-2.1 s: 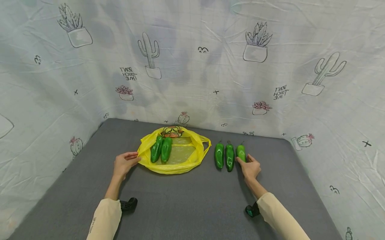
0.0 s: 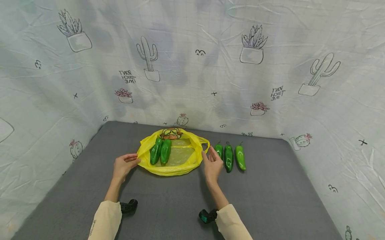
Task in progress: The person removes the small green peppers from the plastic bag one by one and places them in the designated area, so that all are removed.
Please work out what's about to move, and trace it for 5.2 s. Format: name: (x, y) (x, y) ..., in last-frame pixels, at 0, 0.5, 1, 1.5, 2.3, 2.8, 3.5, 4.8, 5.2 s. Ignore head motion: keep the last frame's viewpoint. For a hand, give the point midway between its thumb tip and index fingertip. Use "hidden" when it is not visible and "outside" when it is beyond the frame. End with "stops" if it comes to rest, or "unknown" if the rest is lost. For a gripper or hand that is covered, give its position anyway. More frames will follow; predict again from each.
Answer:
dark green pepper: (165, 152) (165, 152) (165, 152) (165, 152) (166, 151) (167, 150) (169, 149) (190, 144) (202, 145)
right hand: (205, 149) (194, 150) (185, 150) (175, 151) (167, 151) (165, 150) (167, 150) (188, 146) (202, 146)

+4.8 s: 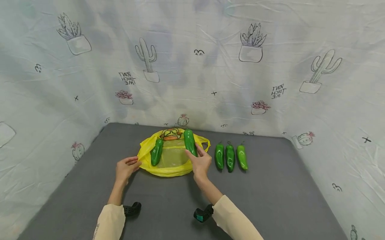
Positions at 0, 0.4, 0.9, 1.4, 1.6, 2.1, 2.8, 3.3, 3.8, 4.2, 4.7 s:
dark green pepper: (190, 145) (203, 145) (217, 143) (231, 145) (237, 145) (249, 148) (254, 154) (253, 155) (252, 157) stops
right hand: (188, 146) (202, 146) (217, 146) (231, 147) (236, 147) (248, 150) (254, 155) (253, 157) (252, 159) stops

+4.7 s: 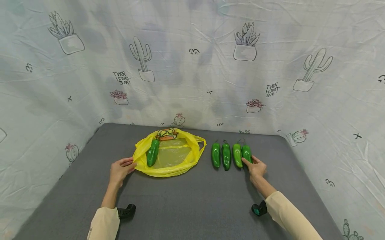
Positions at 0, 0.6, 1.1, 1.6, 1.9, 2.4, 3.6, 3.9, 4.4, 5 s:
right hand: (247, 159) (247, 158) (252, 152) (231, 148) (215, 148) (195, 148) (152, 152) (149, 155) (151, 158) (150, 159)

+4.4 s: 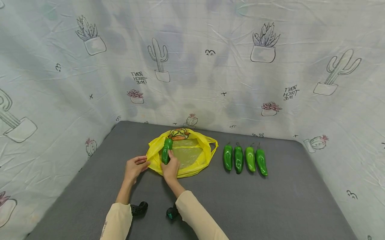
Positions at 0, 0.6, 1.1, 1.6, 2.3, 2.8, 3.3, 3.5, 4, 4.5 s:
dark green pepper: (167, 151) (167, 150) (168, 150) (169, 151) (169, 156) (183, 147) (197, 140) (205, 140) (224, 141) (245, 143)
right hand: (164, 156) (163, 157) (163, 154) (166, 155) (169, 162) (183, 153) (198, 145) (205, 145) (225, 146) (247, 148)

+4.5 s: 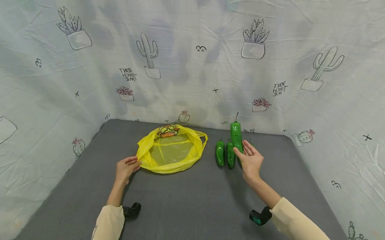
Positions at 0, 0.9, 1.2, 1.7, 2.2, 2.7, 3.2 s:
dark green pepper: (237, 139) (263, 148) (266, 151) (266, 154) (265, 157) stops
right hand: (239, 144) (265, 154) (268, 157) (268, 161) stops

